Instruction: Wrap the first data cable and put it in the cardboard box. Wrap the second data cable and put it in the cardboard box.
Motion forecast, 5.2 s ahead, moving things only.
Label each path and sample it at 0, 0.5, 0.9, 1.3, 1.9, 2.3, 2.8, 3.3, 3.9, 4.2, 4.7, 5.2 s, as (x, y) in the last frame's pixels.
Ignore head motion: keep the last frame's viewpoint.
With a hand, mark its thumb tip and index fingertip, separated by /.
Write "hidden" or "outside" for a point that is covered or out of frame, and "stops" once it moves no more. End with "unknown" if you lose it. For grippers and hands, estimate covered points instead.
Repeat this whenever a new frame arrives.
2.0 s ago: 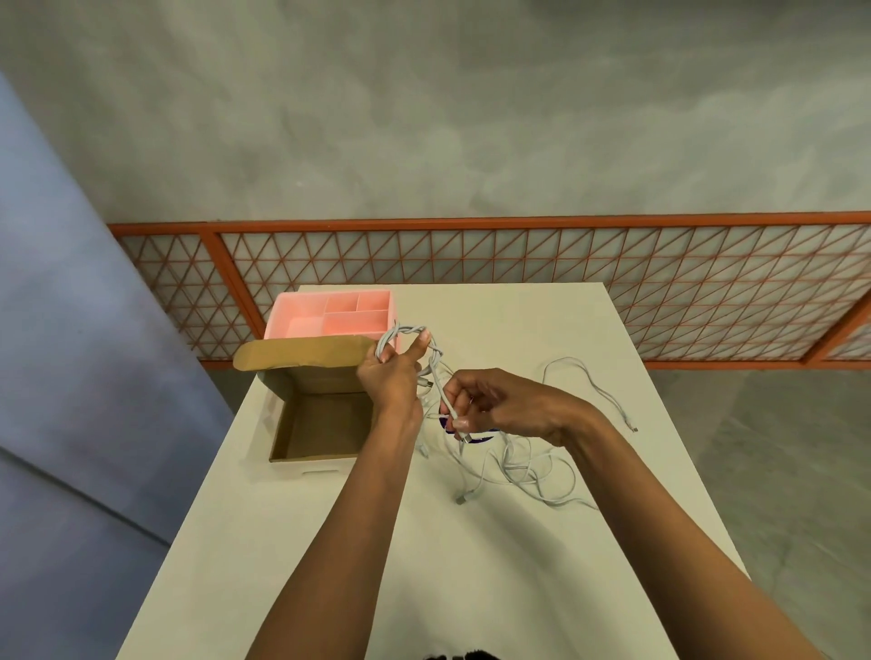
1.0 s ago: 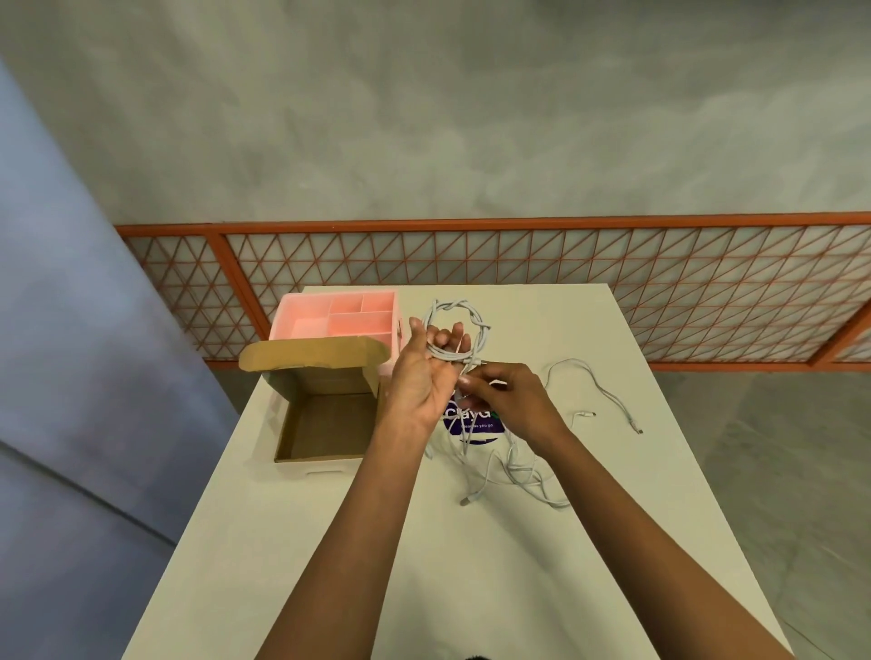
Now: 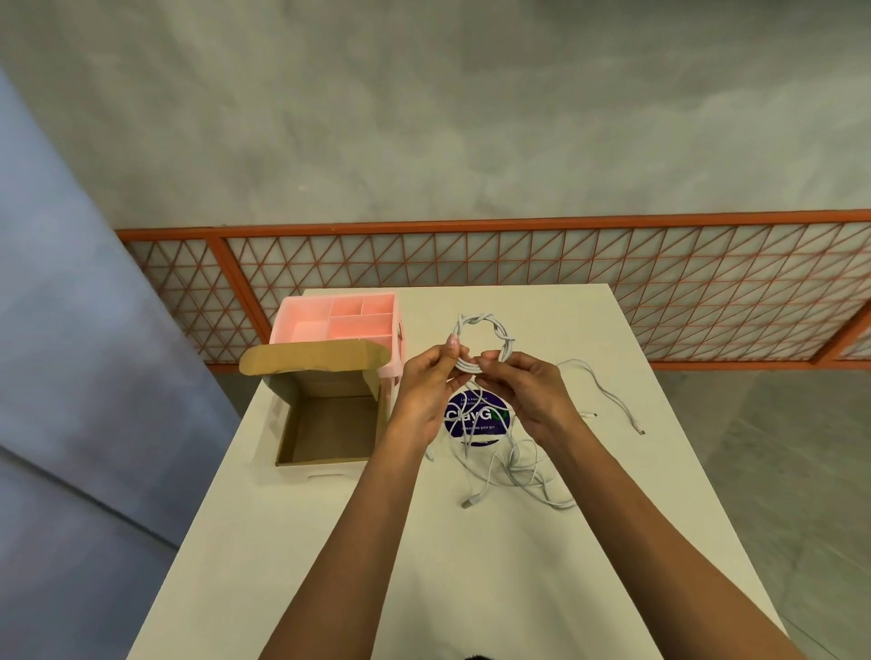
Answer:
white data cable (first): (483, 343) (478, 354) (482, 367) (487, 382) (491, 381) (486, 390) (488, 398) (495, 415) (446, 449) (359, 444) (308, 431) (309, 443)
left hand: (454, 339)/(470, 357) (449, 345)/(463, 357) (459, 346)/(474, 358) (475, 347)/(487, 362) (479, 376)/(488, 366) (470, 367)/(474, 365) (472, 384)/(471, 374) (470, 396)/(465, 384) (424, 443)/(422, 431) (337, 443)/(339, 435) (280, 447)/(273, 439) (279, 451)/(279, 444)
right hand: (480, 363)/(481, 360) (471, 376)/(477, 368) (475, 367)/(478, 357) (471, 382)/(473, 345) (496, 357)/(512, 360) (492, 367)/(487, 356) (499, 366)/(497, 368) (509, 389)/(508, 387) (461, 447)/(466, 442) (382, 447)/(388, 442) (329, 431)/(336, 431) (323, 444)/(336, 442)

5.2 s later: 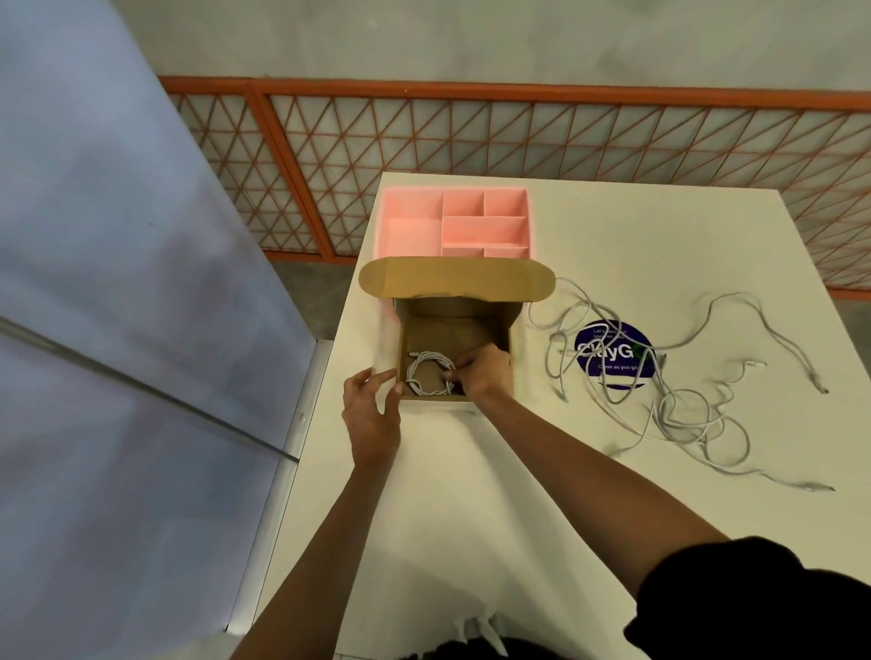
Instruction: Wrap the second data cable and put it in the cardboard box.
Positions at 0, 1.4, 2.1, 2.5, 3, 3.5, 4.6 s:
white data cable (second): (685, 415) (589, 358) (667, 359) (745, 370) (666, 372) (677, 375) (734, 360)
left hand: (399, 381)/(394, 372) (560, 329)/(560, 346) (670, 286)/(677, 315) (698, 290)/(732, 322) (652, 285)/(664, 257) (645, 290)/(682, 291) (727, 312)/(714, 350)
right hand: (441, 375)/(453, 372) (593, 354)/(586, 347) (673, 310)/(669, 324) (742, 286)/(740, 302) (679, 377)/(677, 410) (703, 360)/(711, 385) (734, 291)/(771, 334)

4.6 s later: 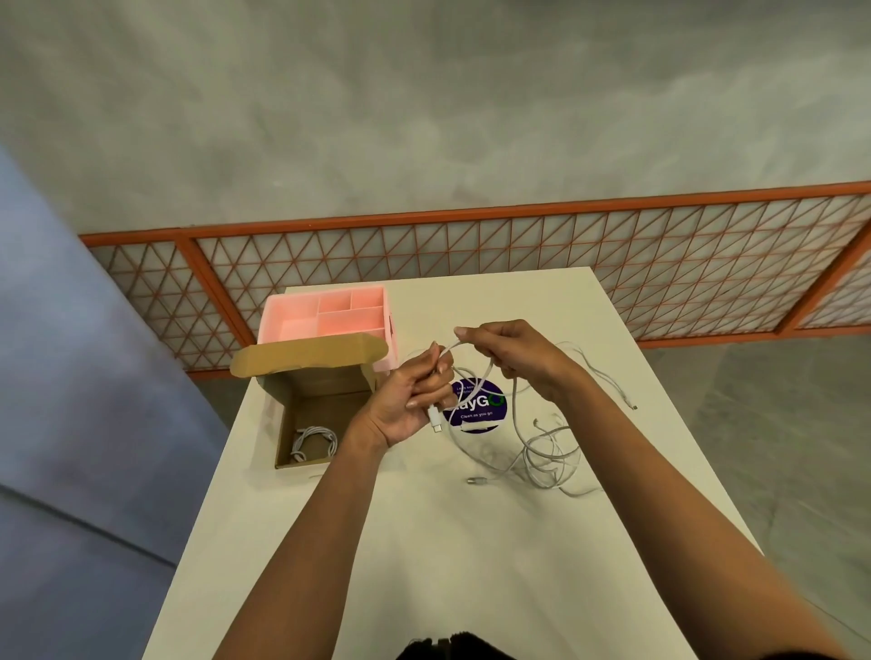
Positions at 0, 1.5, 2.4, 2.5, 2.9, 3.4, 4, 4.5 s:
white data cable (second): (497, 381) (451, 385) (462, 367) (459, 360) (463, 360) (456, 358) (438, 372) (460, 378)
left hand: (450, 344)/(449, 371) (435, 334)/(441, 311) (445, 341)/(450, 360) (445, 338)/(449, 358) (436, 331)/(435, 359) (432, 322)/(436, 345) (432, 325)/(444, 311) (468, 350)/(487, 374)
right hand: (454, 330)/(484, 354) (448, 366)/(468, 395) (473, 314)/(461, 347) (468, 331)/(456, 359) (472, 328)/(473, 349) (474, 322)/(469, 350) (454, 394)/(464, 429) (459, 340)/(482, 370)

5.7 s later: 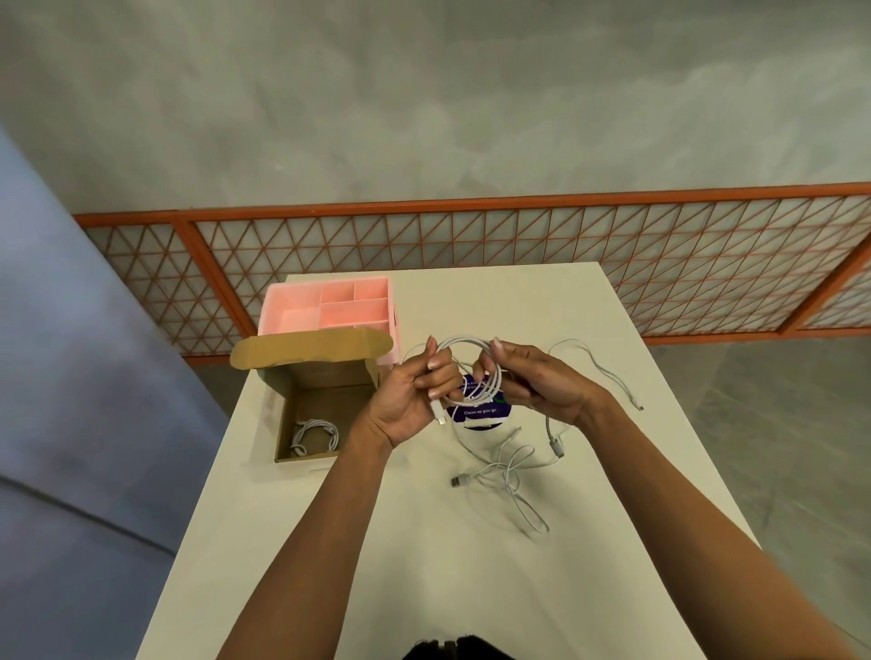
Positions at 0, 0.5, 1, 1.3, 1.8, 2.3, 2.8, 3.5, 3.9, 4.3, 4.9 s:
white data cable (second): (470, 372) (463, 368) (474, 383) (452, 375) (461, 366) (434, 357) (471, 380) (458, 382) (454, 372) stops
left hand: (448, 339)/(441, 369) (438, 344)/(436, 371) (452, 360)/(452, 388) (432, 346)/(431, 374) (437, 337)/(440, 370) (401, 327)/(404, 355) (453, 345)/(442, 379) (440, 347)/(436, 381) (432, 340)/(432, 374) (423, 335)/(428, 368) (427, 339)/(426, 370)
right hand: (488, 343)/(482, 372) (481, 334)/(480, 361) (483, 302)/(475, 326) (476, 340)/(455, 374) (474, 339)/(470, 364) (482, 388)/(475, 398) (507, 315)/(495, 315) (454, 365)/(455, 384) (463, 383)/(476, 360) (459, 393)/(479, 362) (446, 337)/(471, 349)

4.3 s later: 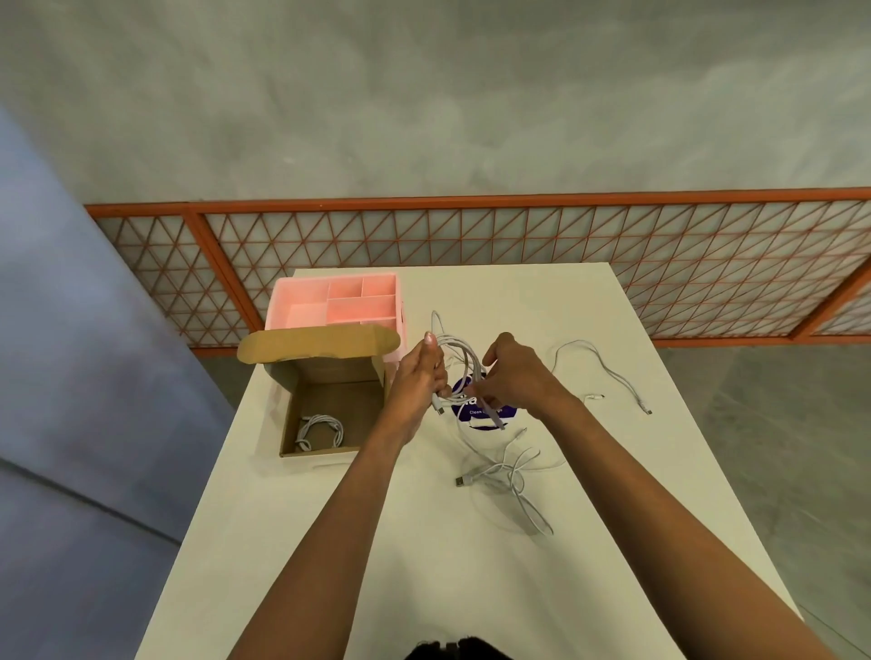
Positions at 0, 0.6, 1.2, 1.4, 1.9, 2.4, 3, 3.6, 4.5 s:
white data cable (second): (457, 369) (456, 368) (463, 386) (469, 387) (472, 390) (472, 387) (463, 379) (466, 384) (449, 374)
left hand: (431, 334)/(435, 367) (434, 337)/(433, 369) (442, 358)/(447, 385) (448, 360)/(460, 385) (454, 359)/(471, 377) (477, 370)/(475, 372) (460, 355)/(462, 360) (468, 362)/(473, 364) (450, 347)/(453, 358)
right hand: (466, 394)/(486, 363) (454, 337)/(479, 349) (460, 320)/(478, 333) (487, 299)/(505, 315) (514, 286)/(530, 305) (533, 296)/(538, 316) (498, 349)/(500, 357) (489, 333)/(478, 349) (461, 387)/(475, 376)

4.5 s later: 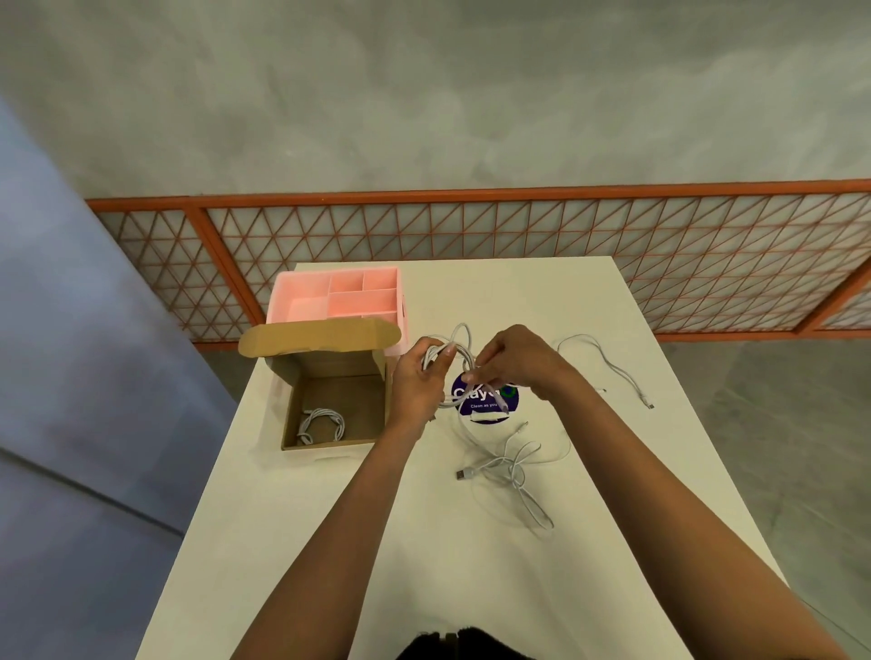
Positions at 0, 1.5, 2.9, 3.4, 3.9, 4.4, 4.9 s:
left hand: (452, 341)/(454, 352) (416, 338)/(435, 360) (468, 349)/(465, 342) (458, 352)/(458, 347) (452, 346)/(447, 343) (441, 342)/(434, 337) (438, 338)/(438, 337)
right hand: (462, 380)/(476, 370) (505, 320)/(493, 321) (511, 334)/(499, 333) (478, 358)/(469, 352) (458, 378)/(458, 370) (466, 357)/(452, 360) (499, 348)/(485, 354)

